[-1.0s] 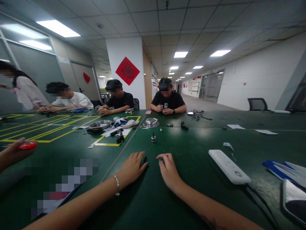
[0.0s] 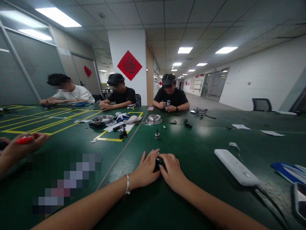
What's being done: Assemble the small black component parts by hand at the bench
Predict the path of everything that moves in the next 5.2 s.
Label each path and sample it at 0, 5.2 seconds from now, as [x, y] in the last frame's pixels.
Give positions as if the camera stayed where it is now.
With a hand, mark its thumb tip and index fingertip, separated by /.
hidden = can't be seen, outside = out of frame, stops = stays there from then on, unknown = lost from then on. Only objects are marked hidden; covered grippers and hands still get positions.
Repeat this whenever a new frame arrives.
left hand: [160, 171]/[161, 153] [117, 134]/[113, 135]
right hand: [162, 167]/[157, 158] [177, 170]/[163, 161]

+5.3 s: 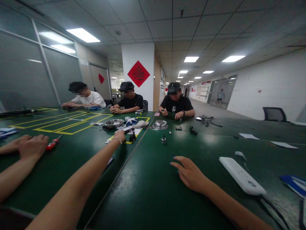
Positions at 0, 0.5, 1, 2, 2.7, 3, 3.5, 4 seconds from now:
small black component: [131, 138] [131, 138] [137, 140] [164, 159] [163, 163] [170, 171] [172, 173] [172, 174]
left hand: [128, 137]/[125, 134] [130, 135]/[130, 134] [136, 141]/[139, 139] [168, 165]/[168, 155] [166, 166]/[167, 158] [173, 178]/[175, 165] [176, 180]/[178, 165] [176, 181]/[177, 160]
right hand: [183, 173]/[171, 164] [182, 169]/[174, 160] [183, 169]/[176, 161] [182, 170]/[176, 158] [181, 166]/[176, 162] [181, 166]/[176, 163] [178, 172]/[174, 169] [181, 166]/[180, 163]

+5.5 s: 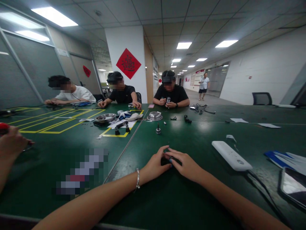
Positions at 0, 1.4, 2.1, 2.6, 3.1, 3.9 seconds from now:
small black component: [166, 160] [164, 155] [135, 139] [121, 131] stops
small black component: [128, 129] [128, 129] [128, 129] [137, 129] [143, 133] [169, 158]
left hand: [170, 166]/[170, 147] [166, 158]/[170, 152] [125, 130]/[124, 123] [137, 130]/[137, 130] [144, 135]/[142, 134] [169, 166]/[172, 148]
right hand: [172, 161]/[164, 154] [185, 147]/[181, 141] [174, 157]/[170, 150] [173, 158]/[169, 152] [171, 161]/[167, 156] [176, 160]/[172, 152]

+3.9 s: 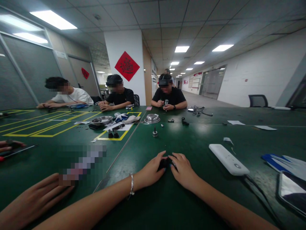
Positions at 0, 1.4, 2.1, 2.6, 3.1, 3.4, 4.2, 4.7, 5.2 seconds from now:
small black component: [165, 164] [163, 167] [162, 167] [164, 167] [144, 141] [128, 133] stops
left hand: [164, 171]/[168, 153] [167, 173]/[167, 151] [168, 176]/[168, 151] [169, 176]/[168, 148] [146, 143]/[147, 140] [129, 131]/[127, 129] [119, 132]/[122, 130] [124, 135]/[125, 133] [123, 135]/[124, 135]
right hand: [172, 165]/[169, 156] [170, 161]/[167, 164] [169, 167]/[161, 168] [167, 165]/[169, 152] [173, 160]/[170, 151] [173, 160]/[170, 151] [171, 163]/[166, 156] [170, 163]/[168, 151] [170, 163]/[168, 150]

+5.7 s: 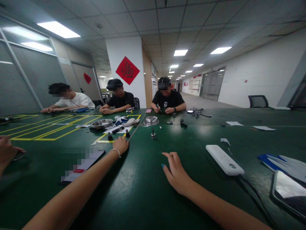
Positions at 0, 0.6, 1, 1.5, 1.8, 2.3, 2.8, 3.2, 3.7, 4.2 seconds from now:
small black component: hidden [152, 155] [160, 169] [153, 169] [151, 167] [154, 168] [156, 169] [157, 170] [155, 168] [135, 155]
left hand: [128, 141]/[125, 141] [154, 160]/[155, 146] [161, 180]/[166, 152] [157, 175]/[156, 156] [154, 172]/[156, 159] [159, 174]/[160, 158] [160, 175]/[162, 159] [162, 177]/[162, 157] [159, 170]/[161, 165] [134, 153]/[135, 150]
right hand: [166, 166]/[162, 153] [165, 168]/[161, 156] [169, 168]/[163, 156] [163, 172]/[159, 166] [165, 165]/[162, 164] [162, 167]/[161, 166] [161, 171]/[157, 162] [164, 163]/[163, 156] [168, 160]/[165, 153] [167, 161]/[165, 152]

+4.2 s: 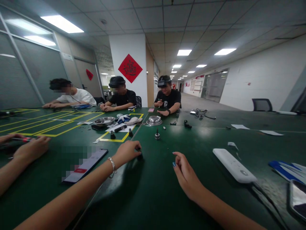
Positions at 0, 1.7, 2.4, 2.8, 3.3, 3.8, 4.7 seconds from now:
small black component: [113, 135] [118, 134] hidden hidden hidden hidden [166, 169]
small black component: [140, 155] [126, 138] stops
left hand: [139, 153]/[140, 150] [117, 134]/[117, 132] [113, 130]/[112, 127] unknown
right hand: [175, 164]/[173, 155] [174, 168]/[167, 162] [174, 171]/[166, 165] [172, 172]/[165, 165] [172, 174]/[165, 167] [172, 177]/[164, 173] [173, 172]/[165, 164]

